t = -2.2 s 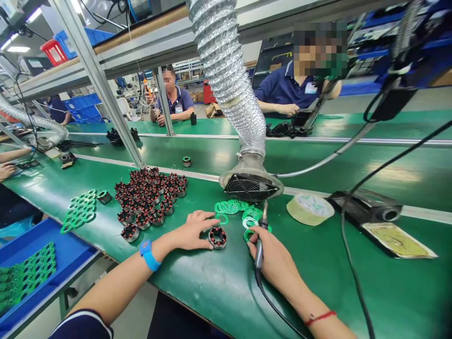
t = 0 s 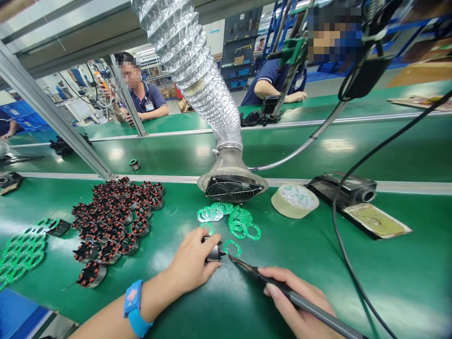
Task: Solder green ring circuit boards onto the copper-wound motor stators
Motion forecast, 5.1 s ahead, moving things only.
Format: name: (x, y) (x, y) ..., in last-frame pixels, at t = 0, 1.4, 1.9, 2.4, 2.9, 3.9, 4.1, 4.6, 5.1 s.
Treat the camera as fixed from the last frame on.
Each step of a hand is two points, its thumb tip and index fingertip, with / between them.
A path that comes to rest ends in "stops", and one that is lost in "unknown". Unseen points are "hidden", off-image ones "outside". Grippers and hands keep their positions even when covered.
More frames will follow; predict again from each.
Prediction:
soldering iron: (284, 290) hidden hidden (250, 247) (231, 258) (256, 280) (257, 280) (236, 272) (234, 279)
copper-wound motor stator: (214, 250) (215, 262) (213, 267) (227, 260) (219, 257) (223, 264) (227, 265) (222, 258) (219, 262)
green ring circuit board: (232, 249) hidden hidden (241, 251) (227, 251) (226, 264) (229, 262) (225, 254) (224, 258)
left hand: (216, 264)/(220, 240) (221, 289)/(219, 253) (212, 269)/(219, 256) (217, 276)/(226, 246) (220, 268)/(222, 250) (226, 278)/(239, 262) (229, 272)/(238, 256) (212, 270)/(219, 245) (214, 259)/(212, 262)

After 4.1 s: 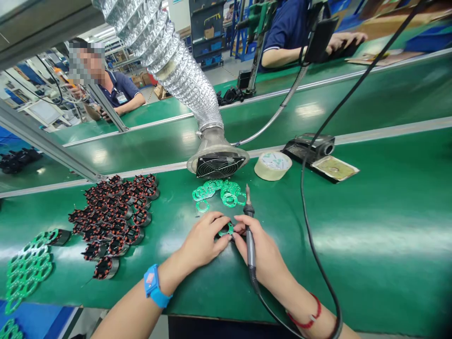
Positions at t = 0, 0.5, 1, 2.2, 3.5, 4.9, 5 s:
soldering iron: (250, 235) (233, 233) (231, 238) (250, 235) (234, 246) (233, 245) (234, 242)
copper-wound motor stator: (225, 231) (220, 227) (218, 230) stops
green ring circuit board: (227, 230) (221, 225) (218, 228) stops
left hand: (228, 236)/(233, 221) (214, 238)/(216, 217) (214, 229)/(212, 231) (204, 228)/(203, 231) (211, 229)/(212, 233) (205, 228)/(205, 231) (205, 228)/(206, 229)
right hand: (237, 233)/(234, 219) (231, 233)/(215, 216) (218, 237)/(211, 221) (234, 230)/(226, 213) (222, 238)/(211, 224) (224, 237)/(211, 219) (225, 237)/(211, 219)

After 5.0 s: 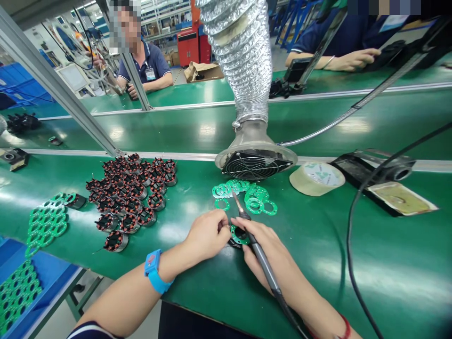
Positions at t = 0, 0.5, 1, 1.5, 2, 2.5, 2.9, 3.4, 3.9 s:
soldering iron: (258, 252) (259, 250) (264, 261) (298, 264) (300, 266) (266, 248) (267, 249) (266, 247) (263, 246)
copper-wound motor stator: (238, 236) (239, 234) (236, 235) (237, 238) (234, 237) (232, 235) (233, 232) (233, 227) (232, 223)
green ring circuit board: (239, 234) (240, 231) (237, 232) (238, 233) (234, 233) (233, 231) (234, 228) (235, 225) (234, 220)
left hand: (224, 228)/(225, 229) (230, 232)/(231, 236) (227, 227)/(227, 232) (222, 227)/(224, 231) (223, 226)/(224, 232) (226, 229)/(228, 226) (239, 245)/(235, 219) (241, 245)/(248, 221) (234, 239)/(238, 215)
right hand: (247, 243)/(235, 221) (241, 242)/(240, 219) (246, 243)/(239, 228) (277, 253)/(266, 243) (276, 254)/(266, 244) (246, 235)/(248, 214) stops

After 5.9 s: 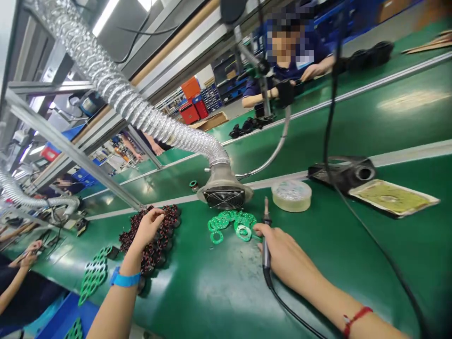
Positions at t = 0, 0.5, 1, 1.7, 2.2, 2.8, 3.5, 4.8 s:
soldering iron: (266, 243) (260, 262) (252, 281) (292, 298) (292, 292) (289, 292) (289, 295) (249, 263)
copper-wound motor stator: hidden (171, 252) (211, 268) (230, 271) (223, 263) (220, 262) (221, 263) (226, 260)
green ring circuit board: hidden (249, 257) (240, 276) (239, 263) (239, 263) (239, 263) (239, 263) (234, 273)
left hand: (164, 215)/(165, 214) (174, 258)/(176, 255) (216, 284)/(210, 256) (230, 284)/(239, 262) (228, 277)/(230, 252) (225, 274)/(227, 250) (226, 275)/(228, 253) (228, 273)/(226, 255)
right hand: (263, 242)/(252, 232) (250, 263)/(245, 249) (243, 283)/(234, 265) (266, 283)/(259, 271) (266, 281)/(262, 282) (264, 280)/(259, 277) (266, 282)/(259, 274) (233, 252)/(237, 243)

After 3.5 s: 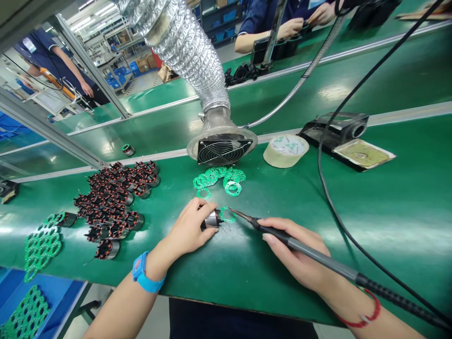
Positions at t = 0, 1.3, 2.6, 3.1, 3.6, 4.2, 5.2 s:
soldering iron: (293, 243) (253, 218) (244, 231) (246, 213) (227, 214) (245, 218) (246, 218)
green ring circuit board: (227, 215) (231, 228) (236, 217) (236, 209) (219, 209) (223, 215) (221, 212)
left hand: (216, 229)/(219, 209) (219, 226)/(216, 211) (209, 224)/(212, 211) (212, 221)/(216, 221) (213, 220)/(214, 205) (226, 224)/(226, 206) (227, 217)/(225, 201)
right hand: (267, 233)/(259, 226) (234, 209)/(236, 198) (225, 235)/(225, 214) (226, 215)/(230, 196) (210, 215)/(211, 197) (230, 215)/(231, 198) (231, 214)/(230, 200)

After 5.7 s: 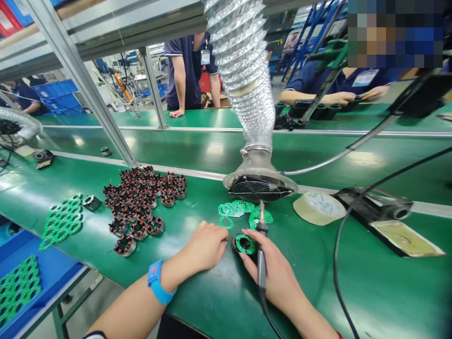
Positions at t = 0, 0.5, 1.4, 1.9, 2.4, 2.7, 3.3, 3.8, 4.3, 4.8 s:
soldering iron: (261, 256) (260, 272) (293, 279) (269, 271) (277, 268) (267, 267) (268, 275) (294, 283) (293, 279) (271, 268)
copper-wound motor stator: (242, 247) (242, 252) (241, 251) (241, 250) (248, 251) (245, 253) (243, 255) (243, 256) (244, 255) (248, 251)
left hand: (224, 244)/(228, 247) (235, 245)/(234, 248) (226, 239)/(228, 242) (227, 240)/(227, 243) (245, 265)/(240, 263) (231, 247)/(232, 250) (236, 246)/(236, 249) (230, 243)/(231, 245) (230, 244)/(230, 245) (238, 255)/(235, 250)
right hand: (244, 252)/(244, 232) (243, 260)/(240, 242) (280, 271)/(268, 261) (250, 255)/(246, 235) (253, 250)/(257, 232) (246, 257)/(249, 236) (251, 262)/(246, 244) (280, 275)/(271, 262) (275, 269)/(269, 250) (251, 257)/(253, 232)

